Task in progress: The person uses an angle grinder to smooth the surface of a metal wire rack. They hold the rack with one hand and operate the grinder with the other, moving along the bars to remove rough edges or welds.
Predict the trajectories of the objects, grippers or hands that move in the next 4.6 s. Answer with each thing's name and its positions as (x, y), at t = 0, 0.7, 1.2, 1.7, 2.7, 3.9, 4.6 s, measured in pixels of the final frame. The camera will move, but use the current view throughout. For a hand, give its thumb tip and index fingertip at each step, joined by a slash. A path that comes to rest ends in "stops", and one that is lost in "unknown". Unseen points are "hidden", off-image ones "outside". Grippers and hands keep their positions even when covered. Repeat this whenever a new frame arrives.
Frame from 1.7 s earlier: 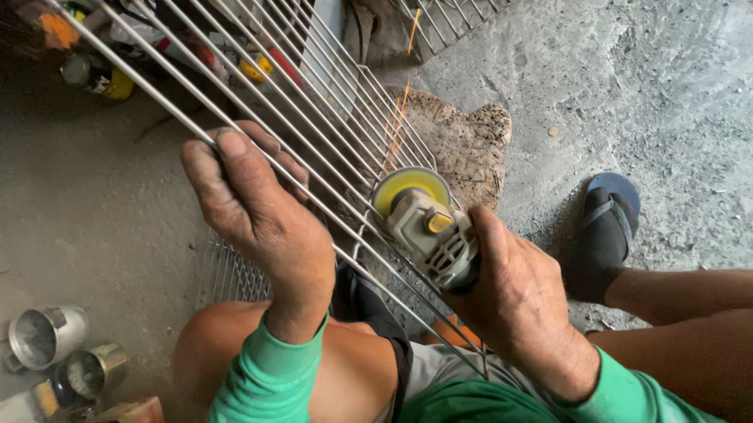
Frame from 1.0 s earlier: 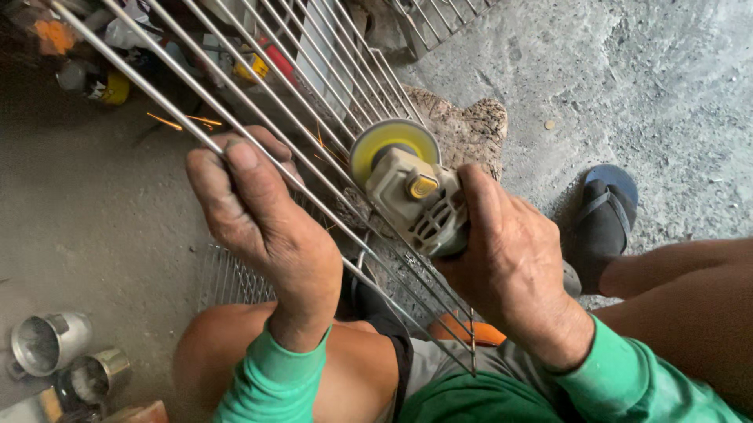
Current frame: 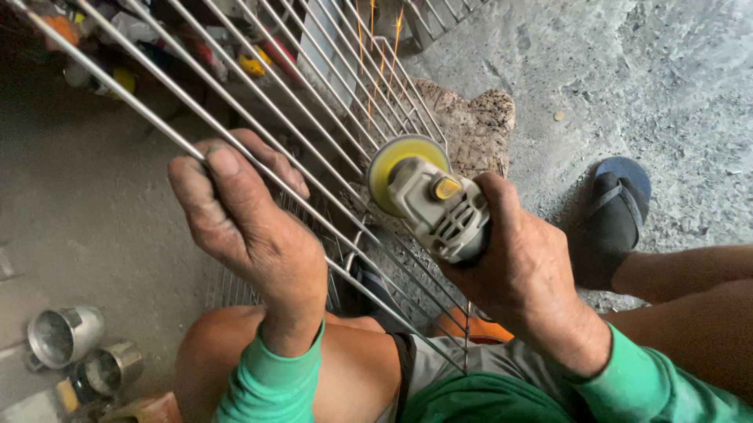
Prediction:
metal wire rack: (359, 197) (363, 203) (373, 194) (379, 225) (391, 217) (386, 230) (379, 228)
angle grinder with yellow disc: (453, 223) (455, 237) (493, 221) (462, 235) (472, 247) (459, 235) (450, 242)
left hand: (216, 160)/(255, 188) (228, 155)/(255, 186) (271, 164)/(256, 161) (308, 165)/(315, 174) (272, 172)/(304, 199) (290, 175)/(318, 206) (267, 177)/(306, 192)
right hand: (441, 256)/(479, 181) (446, 262)/(477, 196) (468, 257)/(514, 181) (451, 263)/(486, 198) (458, 287)/(488, 214) (452, 268)/(480, 205) (447, 262)/(477, 203)

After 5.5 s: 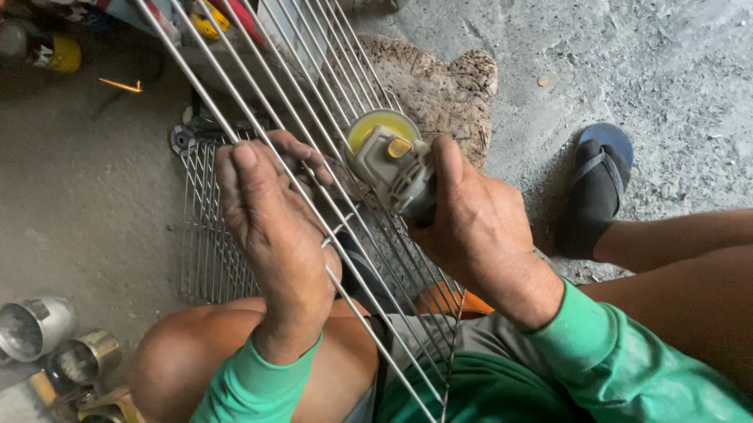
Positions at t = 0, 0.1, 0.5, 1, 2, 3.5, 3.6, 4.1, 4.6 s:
metal wire rack: (359, 204) (352, 205) (348, 200) (356, 197) (357, 189) (353, 197) (354, 199) (357, 191) (362, 187)
angle grinder with yellow disc: (409, 183) (421, 186) (452, 203) (446, 196) (453, 206) (426, 178) (427, 181) (446, 186) (444, 207)
left hand: (234, 149)/(277, 166) (228, 150)/(271, 166) (219, 151)/(258, 167) (227, 149)/(271, 175) (223, 147)/(262, 179) (233, 145)/(274, 178) (230, 144)/(273, 177) (225, 146)/(263, 172) (220, 145)/(260, 168)
right hand: (418, 210)/(440, 155) (422, 217)/(447, 159) (439, 245)/(470, 178) (427, 236)/(461, 170) (429, 240)/(453, 184) (432, 200)/(448, 142) (433, 201)/(451, 149) (438, 225)/(471, 162) (440, 235)/(467, 172)

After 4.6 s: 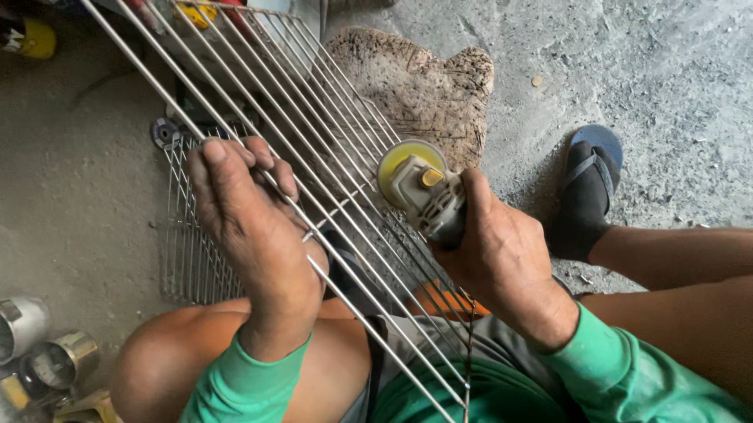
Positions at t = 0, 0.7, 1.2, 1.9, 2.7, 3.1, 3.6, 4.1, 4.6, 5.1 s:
metal wire rack: (359, 190) (355, 186) (348, 186) (340, 187) (339, 185) (334, 187) (339, 175) (341, 181) (326, 182) (328, 205)
angle grinder with yellow disc: (439, 209) (445, 179) (436, 185) (439, 162) (433, 172) (432, 188) (457, 186) (448, 185) (431, 163) (405, 176)
left hand: (207, 144)/(251, 169) (203, 147)/(251, 177) (207, 159)/(253, 191) (213, 158)/(257, 189) (199, 150)/(244, 182) (194, 157)/(241, 186) (191, 156)/(239, 186) (201, 162)/(247, 190) (187, 166)/(233, 185) (221, 170)/(258, 189)
right hand: (434, 237)/(462, 174) (437, 210)/(470, 152) (423, 208)/(458, 152) (426, 187)/(455, 131) (420, 201)/(451, 141) (421, 215)/(451, 156) (426, 215)/(455, 163) (419, 208)/(451, 154) (424, 206)/(453, 142) (414, 199)/(432, 143)

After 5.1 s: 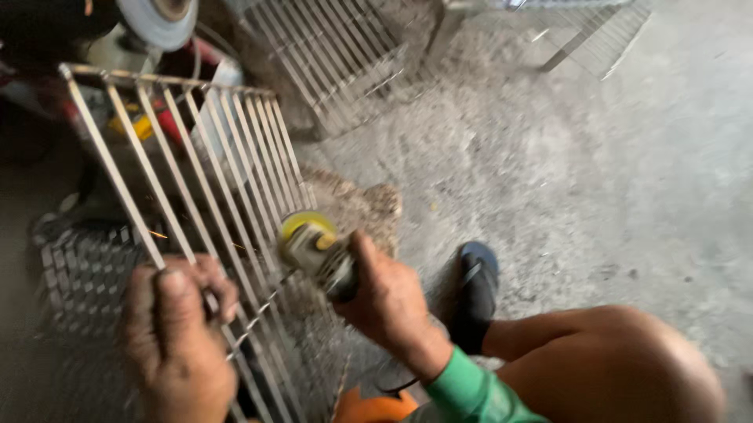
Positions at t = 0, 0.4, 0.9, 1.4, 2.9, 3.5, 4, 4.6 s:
metal wire rack: (271, 300) (286, 283) (288, 291) (275, 293) (250, 316) (279, 310) (288, 307) (286, 296)
angle grinder with yellow disc: (334, 269) (380, 288) (374, 276) (418, 277) (386, 297) (388, 281) (395, 276) (400, 280)
left hand: (169, 269)/(201, 286) (147, 278)/(164, 252) (162, 275)/(172, 234) (153, 264)/(165, 228) (171, 287)/(195, 261) (177, 273)/(197, 244) (194, 277)/(188, 237) (215, 287)/(207, 237)
right hand: (341, 289)/(357, 242) (355, 314)/(379, 272) (360, 307)/(388, 253) (405, 279)/(404, 255) (374, 319)/(396, 267) (372, 310)/(396, 262) (383, 303)/(408, 253) (388, 305)/(413, 256)

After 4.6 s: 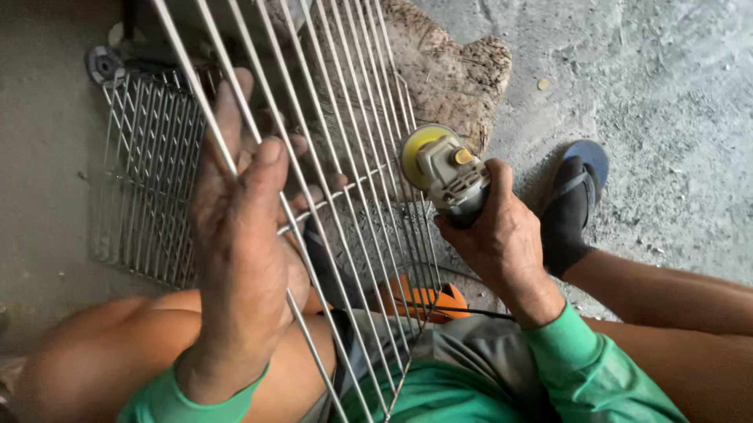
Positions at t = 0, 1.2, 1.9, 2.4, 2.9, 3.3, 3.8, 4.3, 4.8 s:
metal wire rack: (347, 188) (329, 201) (332, 209) (327, 207) (324, 212) (329, 208) (340, 214) (332, 217) (320, 211)
angle grinder with yellow disc: (460, 192) (431, 100) (450, 152) (444, 110) (480, 141) (478, 138) (481, 113) (483, 160) (448, 177)
left hand: (257, 158)/(240, 88) (290, 176)/(316, 150) (293, 182)/(308, 141) (288, 177)/(307, 127) (265, 183)/(292, 143) (248, 181)/(260, 132) (262, 196)/(267, 144) (249, 196)/(257, 146) (243, 177)/(253, 123)
right hand: (439, 218)/(484, 165) (435, 129)/(452, 88) (452, 171)/(465, 125) (452, 118)/(462, 88) (453, 162)/(483, 114) (457, 168)/(491, 114) (459, 145)/(491, 99) (460, 183)/(484, 135) (445, 193)/(464, 146)

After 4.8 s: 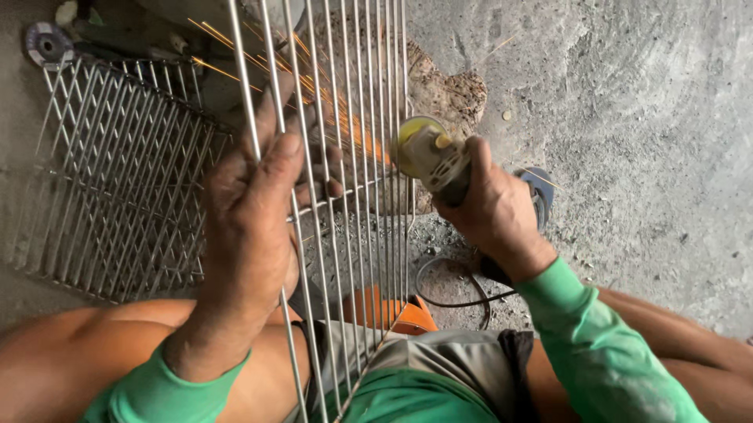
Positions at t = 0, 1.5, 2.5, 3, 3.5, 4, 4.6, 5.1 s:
metal wire rack: (356, 189) (357, 189) (347, 200) (354, 197) (355, 188) (353, 180) (337, 173) (333, 168)
angle grinder with yellow disc: (448, 172) (463, 198) (455, 126) (460, 122) (470, 133) (456, 242) (439, 254) (459, 248)
left hand: (286, 141)/(287, 81) (279, 143)/(273, 84) (259, 166)/(254, 109) (265, 164)/(258, 107) (263, 156)/(254, 95) (262, 127)/(278, 91) (275, 103)/(300, 96) (260, 86)/(282, 86)
right hand: (442, 186)/(470, 143) (441, 222)/(471, 184) (430, 146)/(470, 113) (434, 145)/(477, 106) (446, 160)/(479, 122) (443, 263)/(477, 217) (439, 268)/(455, 230) (441, 270)/(473, 221)

